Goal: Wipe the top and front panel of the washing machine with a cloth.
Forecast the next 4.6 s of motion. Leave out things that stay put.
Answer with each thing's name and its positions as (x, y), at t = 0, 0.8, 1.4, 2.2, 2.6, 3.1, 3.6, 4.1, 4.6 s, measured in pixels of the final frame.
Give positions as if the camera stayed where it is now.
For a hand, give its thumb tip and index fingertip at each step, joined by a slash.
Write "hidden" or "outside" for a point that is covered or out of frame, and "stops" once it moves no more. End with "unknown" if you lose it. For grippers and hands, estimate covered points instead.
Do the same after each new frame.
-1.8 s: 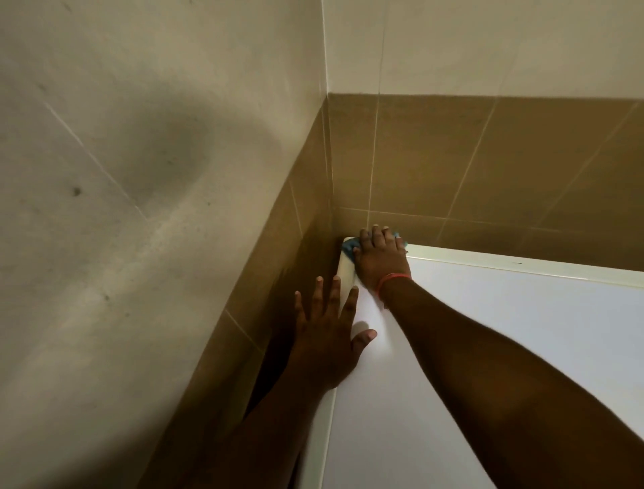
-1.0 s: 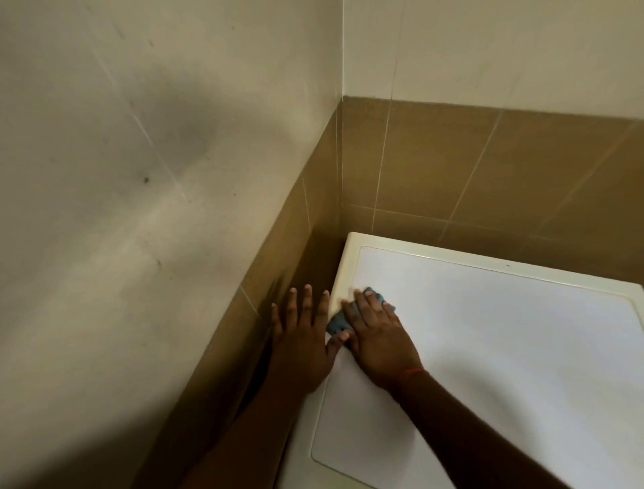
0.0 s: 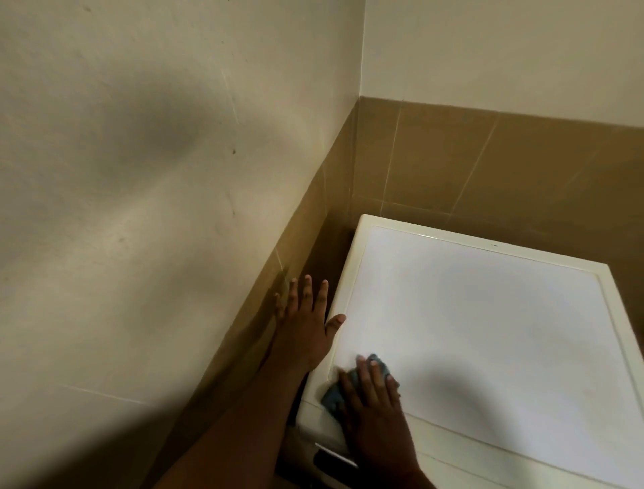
blue cloth: (354, 387) (391, 421) (422, 385) (400, 287) (391, 274) (474, 318) (442, 404) (482, 444) outside
left hand: (341, 312)/(322, 278) (417, 341)/(405, 302) (406, 340)/(390, 304) (368, 326)/(349, 301) (358, 322)/(341, 297) (378, 316)/(365, 291) (406, 331)/(394, 302) (409, 341)/(389, 315) (472, 419)/(429, 350)
right hand: (340, 415)/(344, 378) (377, 441)/(385, 400) (410, 401)/(416, 369) (386, 292)/(393, 274) (383, 281)/(385, 264) (470, 324)/(477, 309) (435, 421)/(439, 386) (468, 461)/(478, 424) outside/(541, 463)

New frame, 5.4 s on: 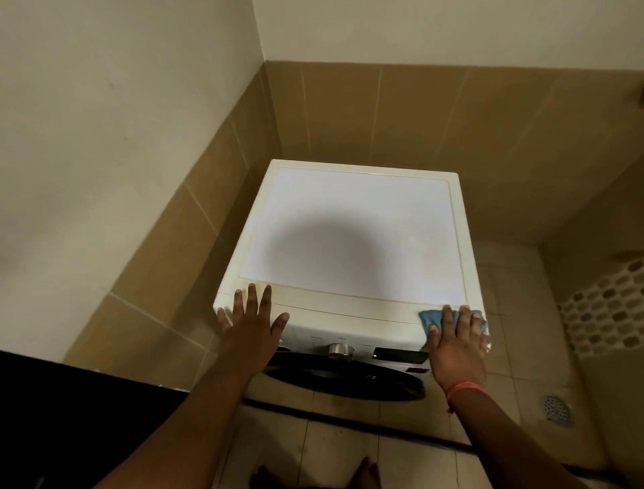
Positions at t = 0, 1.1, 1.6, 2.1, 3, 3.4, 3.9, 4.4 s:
blue cloth: (451, 324) (214, 297) (228, 337) (234, 331) (244, 320) (236, 339) (276, 337) (247, 341)
left hand: (285, 314)/(266, 284) (185, 347)/(168, 333) (192, 380)/(169, 381) (189, 381)/(162, 382) (175, 395)/(151, 394) (186, 386)/(163, 384) (190, 401)/(164, 401) (200, 413)/(174, 414)
right hand: (438, 327)/(450, 309) (221, 318)/(201, 301) (240, 349)/(213, 340) unknown

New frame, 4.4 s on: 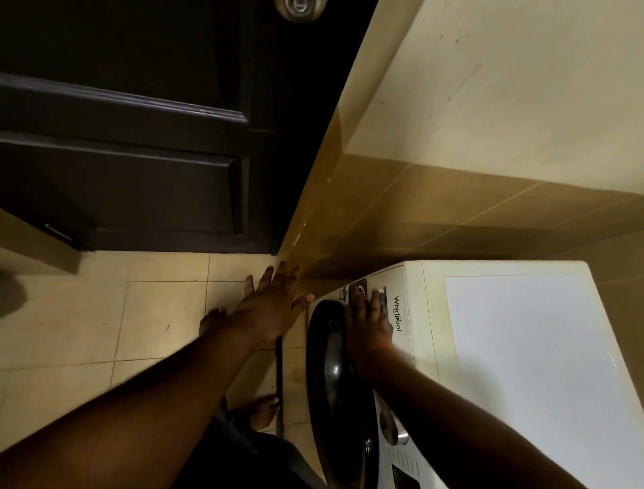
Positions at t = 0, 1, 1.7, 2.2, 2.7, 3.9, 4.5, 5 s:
blue cloth: (370, 307) (386, 302) (383, 349) (405, 369) (443, 367) (378, 396) (442, 448) (388, 464)
left hand: (308, 294)/(298, 264) (336, 304)/(325, 273) (352, 302)/(344, 266) (424, 322)/(430, 280) (458, 331)/(471, 298) (442, 354)/(475, 345) (437, 367)/(469, 356) (440, 361)/(472, 350)
right hand: (351, 332)/(350, 296) (381, 333)/(380, 319) (379, 381)/(376, 367) (395, 382)/(391, 364) (419, 378)/(428, 364) (376, 379)/(382, 383) (442, 459)/(440, 465) (387, 451)/(396, 462)

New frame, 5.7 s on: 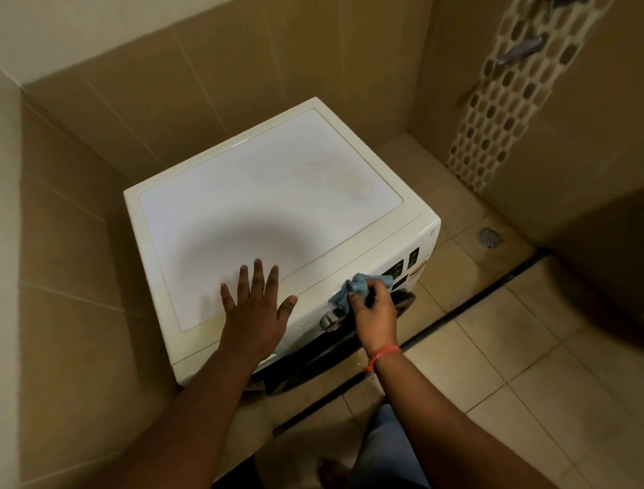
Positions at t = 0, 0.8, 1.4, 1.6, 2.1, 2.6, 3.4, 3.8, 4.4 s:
blue cloth: (357, 290) (382, 286) (388, 272) (394, 274) (398, 261) (434, 248) (437, 245) (441, 241) (397, 237)
left hand: (294, 296)/(273, 264) (358, 230)/(333, 209) (348, 242)/(334, 216) (342, 251)/(331, 222) (351, 249)/(342, 220) (395, 222)/(380, 196) (418, 199)/(397, 180) (426, 200)/(400, 183) (361, 236)/(345, 210)
right hand: (351, 292)/(355, 287) (380, 286)/(382, 273) (389, 269)/(393, 259) (388, 279)/(395, 265) (399, 261)/(401, 254) (432, 249)/(432, 241) (435, 248)/(436, 236) (437, 241)/(436, 230) (380, 254)/(383, 239)

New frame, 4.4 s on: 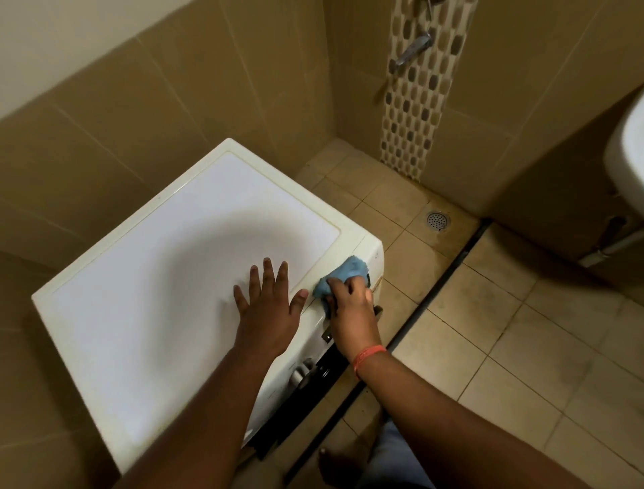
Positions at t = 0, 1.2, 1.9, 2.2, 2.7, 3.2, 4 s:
blue cloth: (341, 276) (264, 359) (385, 263) (356, 299) (308, 345) (314, 381) (231, 393)
left hand: (303, 291)/(282, 262) (220, 367)/(200, 333) (290, 336)/(262, 309) (289, 350)/(260, 323) (253, 392)/(226, 361) (194, 450)/(170, 408) (185, 424)/(165, 392)
right hand: (329, 299)/(328, 282) (274, 396)/(248, 373) (383, 267)/(380, 258) (359, 305)/(360, 290) (306, 356)/(300, 346) (314, 389)/(309, 372) (250, 392)/(233, 381)

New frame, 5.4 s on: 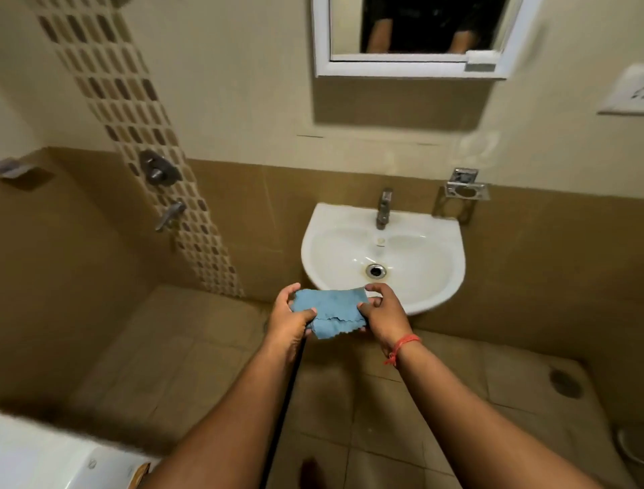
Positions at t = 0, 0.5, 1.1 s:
blue cloth: (331, 311) (409, 242) (467, 183)
left hand: (314, 312)/(301, 286) (390, 244)/(392, 225) (456, 190)/(456, 176)
right hand: (360, 306)/(363, 291) (437, 249)/(435, 231) (492, 194)/(491, 175)

